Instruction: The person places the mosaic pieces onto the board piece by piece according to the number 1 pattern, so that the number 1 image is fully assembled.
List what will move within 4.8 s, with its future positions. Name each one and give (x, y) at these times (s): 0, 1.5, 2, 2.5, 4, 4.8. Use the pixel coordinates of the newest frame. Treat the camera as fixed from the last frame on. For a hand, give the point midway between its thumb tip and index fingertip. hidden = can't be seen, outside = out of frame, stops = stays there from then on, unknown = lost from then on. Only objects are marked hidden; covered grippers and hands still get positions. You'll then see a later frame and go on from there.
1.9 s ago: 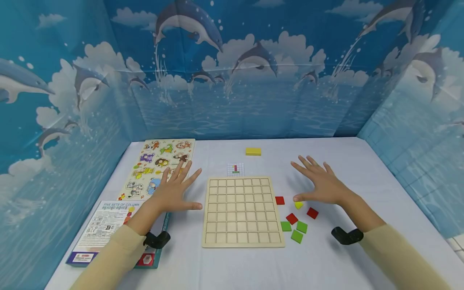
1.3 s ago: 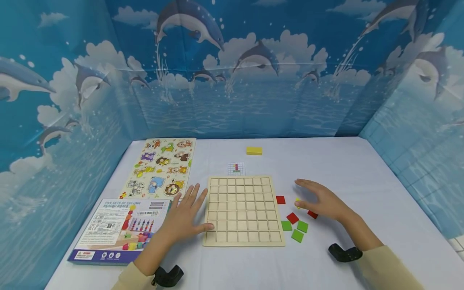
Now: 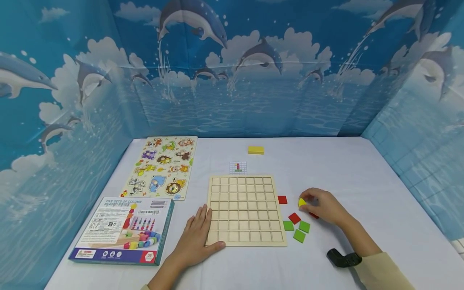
yellow triangular mosaic tile: (302, 203) (283, 204) (275, 201) (266, 198) (240, 190) (233, 189)
right hand: (306, 204) (291, 200) (282, 197) (274, 194) (248, 185) (241, 186)

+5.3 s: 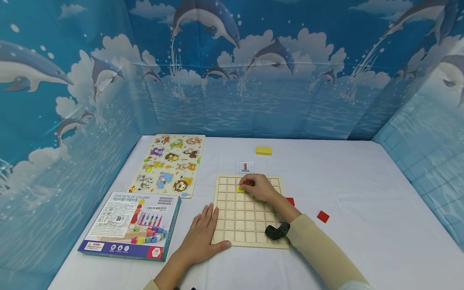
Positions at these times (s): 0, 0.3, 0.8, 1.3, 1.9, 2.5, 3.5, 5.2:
right hand: (246, 187) (246, 186) (246, 187) (246, 187) (253, 187) (266, 188) (292, 189) (296, 199)

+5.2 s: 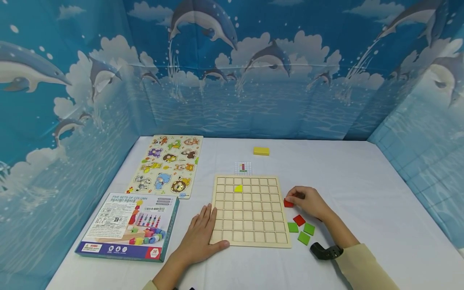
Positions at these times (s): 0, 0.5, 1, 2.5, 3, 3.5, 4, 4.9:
red square mosaic tile: (289, 203) (284, 198) (276, 196) (251, 189) (247, 189) stops
right hand: (293, 199) (289, 194) (280, 191) (256, 184) (252, 184) (252, 185) (253, 186) (256, 186)

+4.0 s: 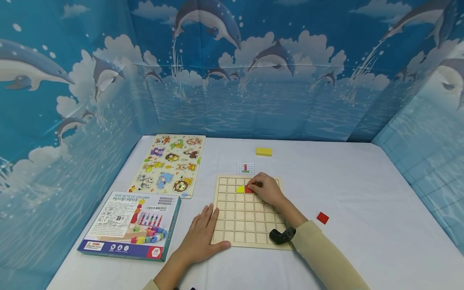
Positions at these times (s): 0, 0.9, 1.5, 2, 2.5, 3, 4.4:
right hand: (255, 186) (259, 186) (269, 187) (284, 186) (298, 186) (311, 189) (325, 212)

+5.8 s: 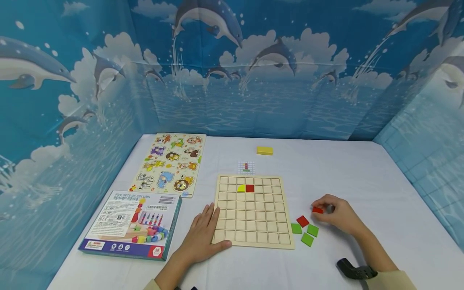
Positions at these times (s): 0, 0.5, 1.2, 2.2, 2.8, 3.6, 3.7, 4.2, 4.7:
red square mosaic tile: (318, 210) (306, 206) (291, 202) (267, 200) (255, 196) (250, 195) stops
right hand: (318, 210) (306, 206) (291, 203) (268, 202) (256, 198) (252, 197) stops

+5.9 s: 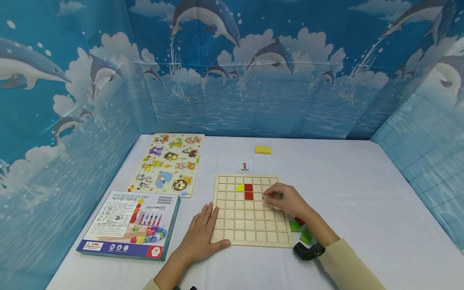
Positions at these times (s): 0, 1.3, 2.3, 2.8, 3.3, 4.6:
red square mosaic tile: (299, 222) (299, 222) (301, 220) (301, 218) (298, 214) (277, 208)
right hand: (271, 199) (299, 208) (307, 219) (308, 218) (307, 213) (286, 207)

